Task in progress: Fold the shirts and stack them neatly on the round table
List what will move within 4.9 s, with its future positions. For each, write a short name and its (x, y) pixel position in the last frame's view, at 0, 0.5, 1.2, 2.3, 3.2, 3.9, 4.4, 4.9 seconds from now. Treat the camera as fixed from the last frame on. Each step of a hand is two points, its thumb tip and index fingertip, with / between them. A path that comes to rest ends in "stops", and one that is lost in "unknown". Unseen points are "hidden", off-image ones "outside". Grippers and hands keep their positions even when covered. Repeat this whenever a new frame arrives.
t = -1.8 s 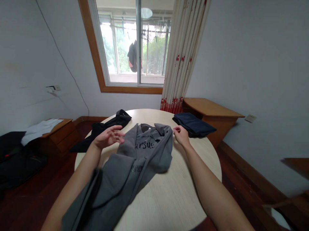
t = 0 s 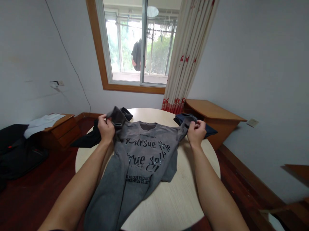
gray T-shirt with black lettering: (138, 164) (137, 165) (138, 169) (154, 133) (118, 114) (113, 117) stops
navy blue shirt: (209, 130) (209, 130) (209, 130) (209, 130) (197, 123) (186, 121) (150, 141) hidden
left hand: (111, 120)/(110, 117) (132, 144)/(129, 132) (141, 128)/(143, 134) (151, 138)/(148, 132) (117, 122)/(113, 118) (141, 140)/(141, 131) (140, 145)/(144, 137) unknown
right hand: (190, 124)/(190, 123) (165, 149)/(169, 136) (151, 147)/(150, 130) (161, 130)/(162, 125) (191, 129)/(194, 125) (182, 126)/(182, 125) unknown

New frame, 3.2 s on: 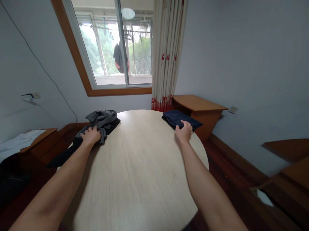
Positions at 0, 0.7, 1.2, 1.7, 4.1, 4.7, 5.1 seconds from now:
gray T-shirt with black lettering: (100, 123) (94, 126) stops
navy blue shirt: (181, 119) (169, 120) (135, 146) hidden (140, 146) (126, 145) (134, 152)
left hand: (101, 130)/(97, 127) (129, 145)/(128, 136) (128, 151)/(132, 141) unknown
right hand: (177, 126)/(180, 121) (168, 124)/(168, 124) unknown

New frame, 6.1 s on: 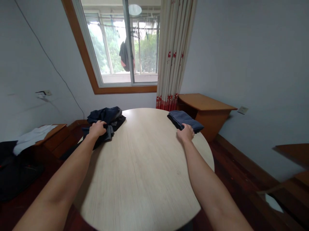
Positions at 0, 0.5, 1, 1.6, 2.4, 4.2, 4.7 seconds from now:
navy blue shirt: (104, 118) (98, 129) stops
slate blue polo with white trim: (185, 120) (186, 120) (185, 118) (144, 135) (138, 145) (138, 177) (140, 178)
left hand: (105, 130)/(106, 125) (117, 138)/(117, 136) (130, 131)/(129, 129) (138, 147)/(138, 133) (131, 160)/(136, 140) (134, 138)/(133, 137) (140, 150)/(140, 149)
right hand: (179, 129)/(182, 124) (179, 130)/(182, 124) (181, 129)/(182, 126) (145, 144)/(146, 144) (164, 137)/(162, 131) unknown

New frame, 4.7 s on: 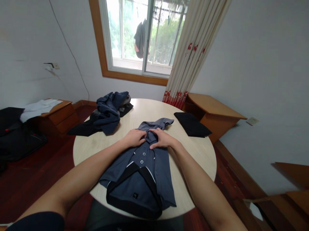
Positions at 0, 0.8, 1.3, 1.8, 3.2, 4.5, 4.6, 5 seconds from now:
slate blue polo with white trim: (142, 165) (146, 150) (146, 150) (148, 145) (149, 121) (120, 104) (119, 103) (111, 103)
black polo with white label: (192, 124) (192, 124) (192, 124) (192, 124) (192, 124) (194, 122) (193, 123) (185, 122)
left hand: (145, 140)/(145, 138) (131, 118)/(132, 117) (144, 133)/(143, 132) (141, 149)/(144, 131) (125, 113)/(121, 110) unknown
right hand: (150, 148)/(148, 130) (173, 128)/(170, 125) (167, 135)/(168, 134) (162, 135)/(163, 123) (178, 117)/(181, 117) (184, 130)/(190, 125) (185, 131)/(190, 126) (177, 131)/(179, 127)

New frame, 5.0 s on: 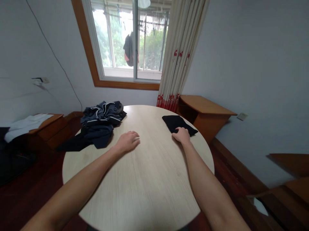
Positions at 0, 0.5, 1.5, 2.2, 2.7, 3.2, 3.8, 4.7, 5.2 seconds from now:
black polo with white label: (179, 125) (150, 140) (141, 156) (135, 165) (131, 169) (132, 171) (139, 163) (152, 162) (149, 162)
left hand: (140, 139)/(140, 137) (142, 159)/(147, 143) (131, 138)/(135, 130) (135, 137)/(134, 139) (126, 125)/(124, 130) (134, 131)/(135, 128) (135, 133)/(135, 130) (139, 138)/(139, 138) (133, 131)/(132, 124)
right hand: (173, 134)/(174, 130) (163, 134)/(160, 130) (164, 134)/(163, 130) (161, 152)/(150, 144) (158, 155)/(145, 144) (151, 153)/(141, 138) (179, 126)/(179, 123) (171, 127)/(169, 125) (167, 131)/(167, 127)

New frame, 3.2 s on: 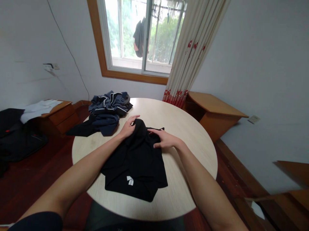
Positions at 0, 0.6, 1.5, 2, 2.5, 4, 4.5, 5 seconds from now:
black polo with white label: (137, 160) (143, 153) (156, 154) (153, 154) (157, 156) (169, 114) (142, 107) (117, 100)
left hand: (140, 123)/(141, 120) (141, 125)/(141, 122) (145, 130)/(144, 131) (139, 122)/(138, 116) (153, 159)/(155, 153) (143, 124)/(139, 111) unknown
right hand: (154, 146)/(146, 130) (185, 122)/(185, 119) (176, 122)/(175, 121) (173, 126)/(173, 122) (169, 130)/(169, 124) (172, 120)/(176, 116) (159, 123)/(156, 120) (160, 128)/(159, 128)

